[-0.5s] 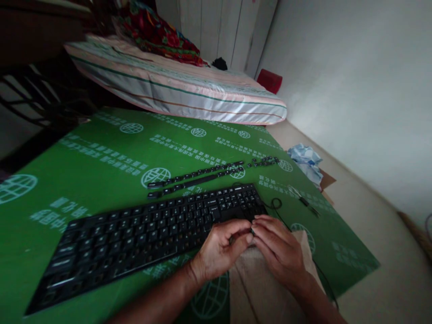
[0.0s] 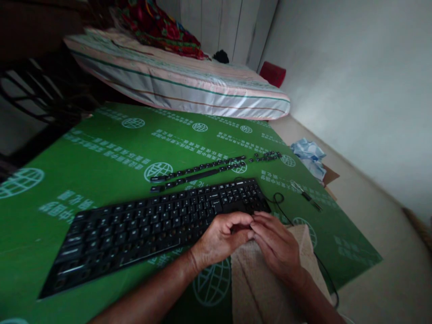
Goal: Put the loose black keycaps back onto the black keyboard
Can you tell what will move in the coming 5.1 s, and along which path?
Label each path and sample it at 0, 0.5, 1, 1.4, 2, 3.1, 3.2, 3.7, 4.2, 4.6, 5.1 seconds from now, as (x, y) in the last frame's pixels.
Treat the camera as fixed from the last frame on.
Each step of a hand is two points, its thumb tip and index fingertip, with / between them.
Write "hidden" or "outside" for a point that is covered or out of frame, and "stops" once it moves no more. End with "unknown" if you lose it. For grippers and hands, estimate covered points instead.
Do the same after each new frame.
small square black keycap: (251, 226) (250, 224) (252, 223) (252, 223) (251, 227) (249, 222) (249, 221) (248, 221) (248, 224) (256, 216) (267, 212)
left hand: (255, 235)/(257, 232) (257, 234)/(256, 225) (254, 231)/(256, 221) (253, 231)/(256, 220) (253, 226)/(256, 228) (249, 219)/(253, 225) (249, 218)/(252, 225) (249, 215)/(249, 230) (250, 217)/(247, 234) (248, 217)/(253, 225) (247, 251)/(269, 239)
right hand: (257, 234)/(248, 226) (260, 236)/(251, 227) (260, 238)/(250, 230) (263, 237)/(252, 227) (255, 232)/(245, 223) (252, 227)/(244, 217) (252, 226)/(243, 216) (251, 225)/(243, 217) (248, 228)/(242, 229) (258, 221)/(252, 216) (267, 215)/(265, 211)

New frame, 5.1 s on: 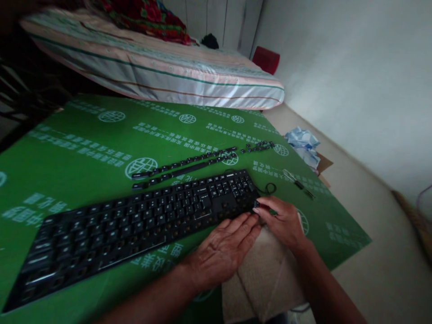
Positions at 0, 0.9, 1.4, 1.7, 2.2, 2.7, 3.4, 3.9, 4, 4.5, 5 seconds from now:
small square black keycap: (257, 204) (258, 202) (255, 194) (251, 190) (247, 190) stops
left hand: (237, 245)/(260, 232) (235, 240)/(262, 225) (241, 239)/(254, 223) (243, 237)/(250, 221) (244, 237)/(248, 222) (246, 234)/(248, 219) (255, 226)/(251, 198) (255, 226)/(250, 199) (255, 226)/(250, 199) (255, 226)/(250, 200) (253, 225)/(250, 209)
right hand: (257, 208)/(255, 203) (260, 206)/(255, 201) (257, 197)/(253, 193) (252, 192)/(247, 189) stops

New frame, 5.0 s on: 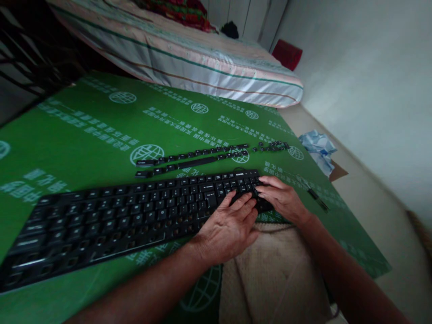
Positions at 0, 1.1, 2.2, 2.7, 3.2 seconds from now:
left hand: (260, 232)/(258, 213) (259, 230)/(257, 216) (258, 230)/(258, 213) (261, 234)/(257, 221) (211, 294)/(220, 265)
right hand: (262, 195)/(255, 191) (264, 197)/(256, 191) (260, 205)/(255, 197) stops

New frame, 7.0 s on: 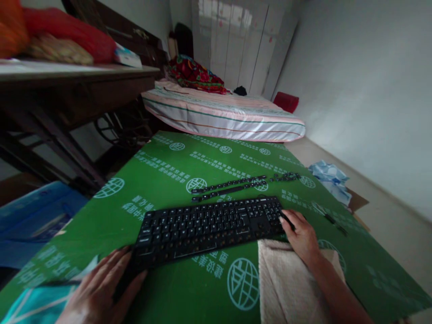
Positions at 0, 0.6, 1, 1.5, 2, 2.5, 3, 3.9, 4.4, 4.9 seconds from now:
wide black keycap: (196, 191) (196, 191) (196, 191) (196, 191) (196, 191) (196, 191) (196, 191) (197, 195) (193, 189) (177, 214)
left hand: (138, 276)/(134, 253) (142, 280)/(133, 259) (140, 282)/(137, 260) (142, 287)/(151, 257) (145, 287)/(160, 259) (145, 288)/(159, 259) (144, 288)/(157, 267) (148, 289)/(159, 268) (148, 289)/(158, 268) (144, 287)/(158, 267)
right hand: (283, 219)/(280, 211) (285, 226)/(283, 216) (288, 229)/(286, 220) (294, 226)/(290, 217) (297, 225)/(299, 218) (295, 226)/(296, 219) (286, 210)/(289, 204) (199, 199)/(199, 200) (192, 194)/(192, 196) (177, 219)/(178, 220)

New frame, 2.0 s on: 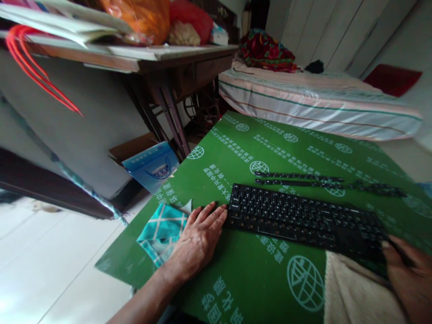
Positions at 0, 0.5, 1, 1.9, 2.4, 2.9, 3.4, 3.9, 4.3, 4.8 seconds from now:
wide black keycap: (260, 174) (260, 174) (260, 174) (258, 172) (257, 165) (251, 182) (250, 200) (241, 214) (239, 216) (238, 219)
left hand: (219, 228)/(228, 213) (219, 229)/(228, 213) (219, 228)/(226, 218) (219, 230)/(226, 219) (219, 230)/(226, 219) (219, 227)/(226, 218) (220, 228)/(229, 218) stops
right hand: (389, 247)/(388, 239) (381, 246)/(381, 238) (379, 222)/(380, 217) (261, 176)/(259, 177) (256, 170)/(255, 171) (252, 187)/(249, 188) (250, 207)/(246, 201) (243, 218)/(242, 225) (241, 218)/(238, 218) (243, 221)/(241, 220)

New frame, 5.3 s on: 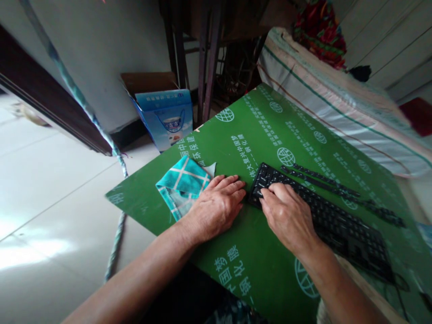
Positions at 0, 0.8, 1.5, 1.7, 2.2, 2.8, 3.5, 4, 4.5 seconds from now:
left hand: (242, 204)/(248, 195) (243, 205)/(251, 189) (245, 206)/(254, 192) (244, 205)/(254, 192) (245, 206)/(254, 190) (249, 209)/(255, 190) (248, 207)/(254, 187) (247, 207)/(255, 189) (249, 205)/(253, 183)
right hand: (264, 198)/(261, 196) (265, 198)/(259, 190) (253, 204)/(258, 188) (253, 203)/(257, 189) (259, 207)/(262, 194) (259, 205)/(262, 195) (266, 205)/(270, 195) (264, 205)/(266, 196) (267, 205)/(270, 193)

